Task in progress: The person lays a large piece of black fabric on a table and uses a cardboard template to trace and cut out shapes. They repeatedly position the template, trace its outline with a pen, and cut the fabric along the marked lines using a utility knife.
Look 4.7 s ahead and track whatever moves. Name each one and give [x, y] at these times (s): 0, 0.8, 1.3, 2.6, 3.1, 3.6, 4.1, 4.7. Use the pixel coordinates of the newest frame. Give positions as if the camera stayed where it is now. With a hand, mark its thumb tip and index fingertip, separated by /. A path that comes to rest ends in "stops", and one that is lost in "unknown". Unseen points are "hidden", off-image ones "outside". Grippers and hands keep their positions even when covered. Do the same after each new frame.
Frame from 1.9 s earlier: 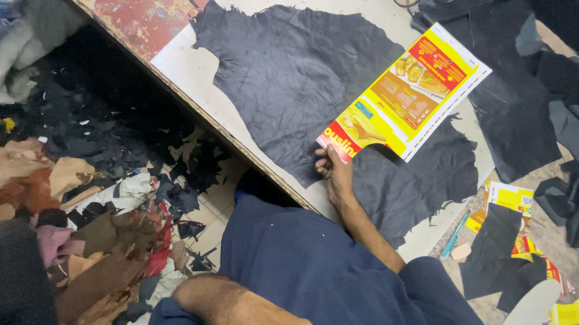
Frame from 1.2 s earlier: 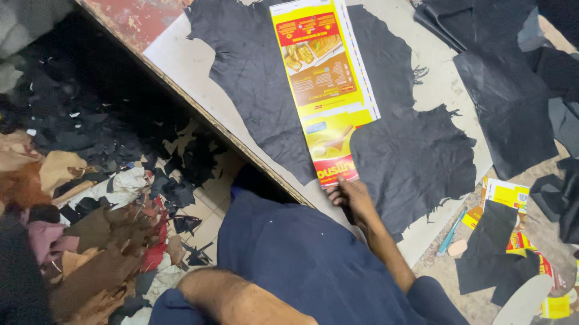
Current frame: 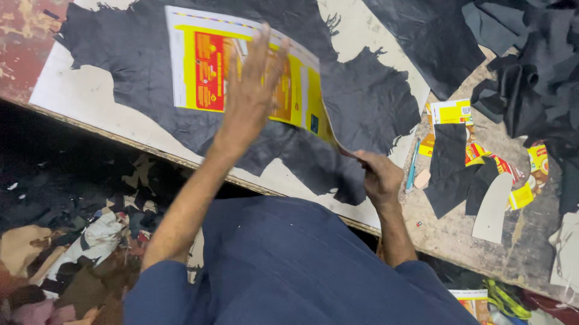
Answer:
cardboard template, yellow printed on one side and plain on the other: [256, 77] [256, 88] [290, 106] [285, 105] [289, 105] [297, 102] [296, 105] [304, 116]
left hand: [275, 101]/[280, 39] [225, 106]/[220, 100] [274, 127]/[245, 108] [270, 142]/[243, 116] [273, 138]/[246, 111] [279, 131]/[253, 101] [278, 127]/[254, 97] [282, 130]/[260, 94]
right hand: [369, 155]/[368, 149] [349, 155]/[352, 141] [351, 171]/[370, 151] [321, 103]/[323, 78] [325, 94]/[331, 71] [313, 130]/[318, 108] [317, 123]/[318, 104] [321, 125]/[324, 106]

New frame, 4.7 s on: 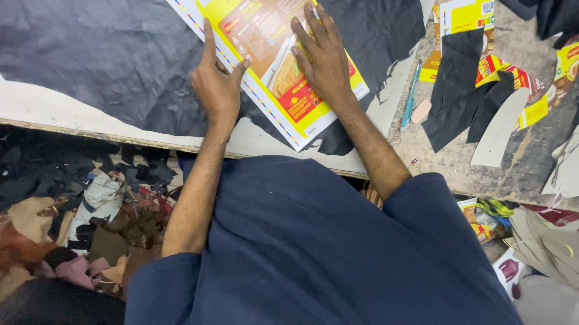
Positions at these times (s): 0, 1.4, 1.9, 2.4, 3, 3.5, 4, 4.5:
cardboard template, yellow printed on one side and plain on the other: [270, 41] [263, 27] [262, 24] [275, 16] [279, 18] [276, 11] [281, 24] [287, 18]
left hand: [246, 64]/[202, 19] [247, 64]/[202, 24] [250, 61]/[207, 22] [248, 48]/[228, 20] [256, 16]/outside [253, 49]/outside [258, 51]/outside [265, 51]/outside
right hand: [294, 49]/[294, 20] [288, 53]/[292, 21] [291, 50]/[295, 18] [295, 44]/[298, 13] [298, 41]/[300, 12] [289, 106]/[297, 72] [291, 138]/[294, 123] [241, 185]/[239, 174]

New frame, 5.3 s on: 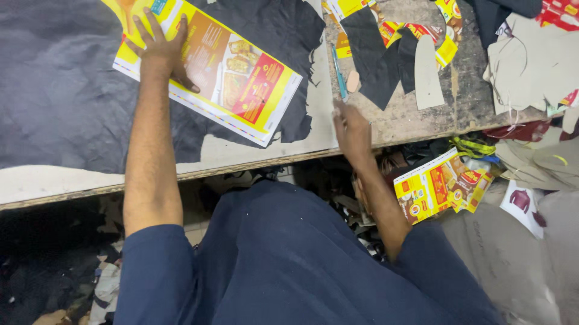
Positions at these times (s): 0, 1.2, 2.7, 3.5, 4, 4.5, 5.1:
cardboard template, yellow printed on one side and plain on the other: [204, 56] [213, 64] [209, 70] [210, 64] [203, 58] [194, 39] [174, 56]
blue utility knife: [339, 74] outside outside outside [276, 96] [281, 51] [249, 122]
left hand: [199, 95]/[185, 9] [195, 56]/outside [187, 63]/outside [190, 61]/outside [185, 51]/outside [182, 26]/[107, 9] [164, 68]/[97, 48]
right hand: [331, 117]/[331, 104] outside outside outside [270, 114]/[284, 59] [284, 65]/[284, 55] [249, 129]/[248, 104]

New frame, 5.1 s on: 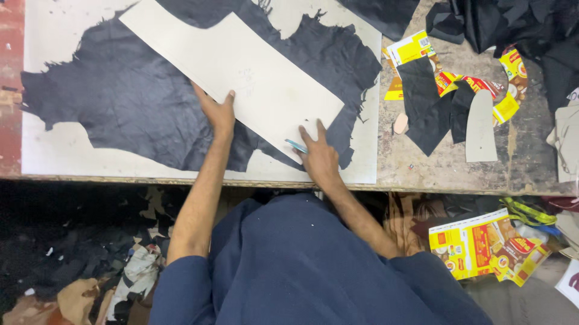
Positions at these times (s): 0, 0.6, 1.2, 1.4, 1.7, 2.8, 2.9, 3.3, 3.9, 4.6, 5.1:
cardboard template, yellow printed on one side and plain on the other: [246, 81] [250, 85] [246, 91] [241, 96] [242, 93] [269, 91] [277, 94] [269, 91] [276, 108] [274, 104] [270, 114]
blue utility knife: [297, 146] [307, 151] [312, 161] [311, 166] [310, 166] [343, 77] [346, 76] [346, 74] [341, 83] [342, 84] [330, 99]
left hand: [236, 89]/[189, 68] [210, 76]/[193, 42] [279, 122]/[303, 78] [274, 129]/[294, 90] [275, 128]/[296, 88] [194, 156]/[184, 129] [202, 174]/[192, 147] [199, 152]/[183, 117] [207, 176]/[198, 154] [200, 179]/[193, 154] [195, 182]/[188, 160]
right hand: [295, 153]/[299, 130] [299, 159]/[308, 134] [301, 165]/[309, 142] [301, 169]/[308, 148] [300, 168]/[307, 146] [336, 88]/[339, 64] [339, 85]/[341, 64] [340, 78]/[334, 58] [343, 85]/[344, 66] [341, 87]/[345, 63] [331, 97]/[339, 77]

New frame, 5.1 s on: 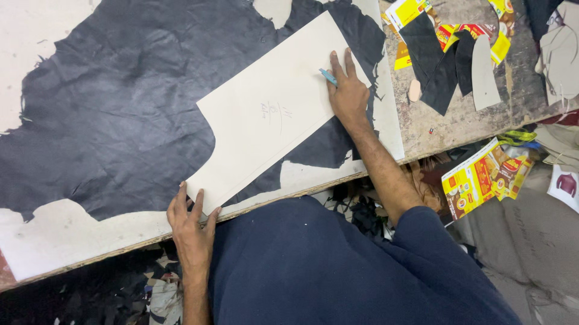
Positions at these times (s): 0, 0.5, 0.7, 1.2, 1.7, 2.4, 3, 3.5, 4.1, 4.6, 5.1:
cardboard template, yellow printed on one side and plain on the other: [274, 113] [279, 107] [278, 108] [265, 112] [270, 112] [274, 106] [274, 106] [269, 100] [271, 104] [266, 97] [261, 99]
blue utility knife: [328, 78] [331, 69] [326, 68] [309, 72] [318, 71] [336, 76] [339, 72] [328, 68] [333, 74] [371, 120] [335, 15]
left hand: [218, 211]/[202, 191] [221, 206]/[210, 186] [218, 207]/[205, 183] [203, 209]/[190, 188] [209, 206]/[198, 187] [211, 208]/[203, 185] [207, 207]/[203, 186] [204, 181]/[208, 174] [284, 95]/[302, 71] [281, 113]/[336, 64] [302, 84]/[338, 70]
right hand: [329, 75]/[333, 52] [332, 67]/[337, 45] [328, 69]/[336, 46] [318, 74]/[329, 47] [322, 70]/[332, 46] [330, 99]/[335, 57] [334, 97]/[334, 52] [323, 92]/[327, 40] [317, 96]/[334, 42] [375, 122]/[371, 115] [333, 21]/[332, 4]

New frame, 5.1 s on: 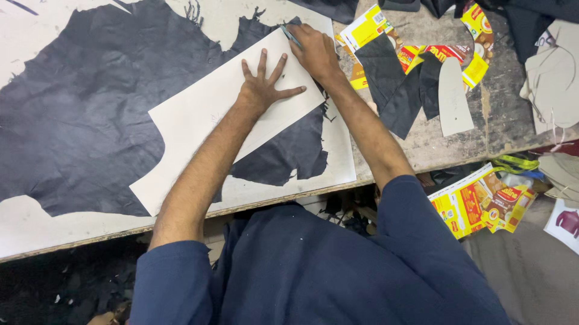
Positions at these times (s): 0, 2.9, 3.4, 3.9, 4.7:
cardboard template, yellow printed on one side and plain on the other: [226, 113] hidden [236, 134] [235, 129] [243, 121]
blue utility knife: [291, 37] [213, 194] [288, 143] [324, 139] [387, 133]
black fabric offcut: hidden hidden hidden [293, 157] [343, 117]
right hand: [289, 42]/[287, 26] [179, 221]/[176, 216] [256, 167]/[251, 164] [343, 108]/[333, 106] [370, 121]/[368, 116]

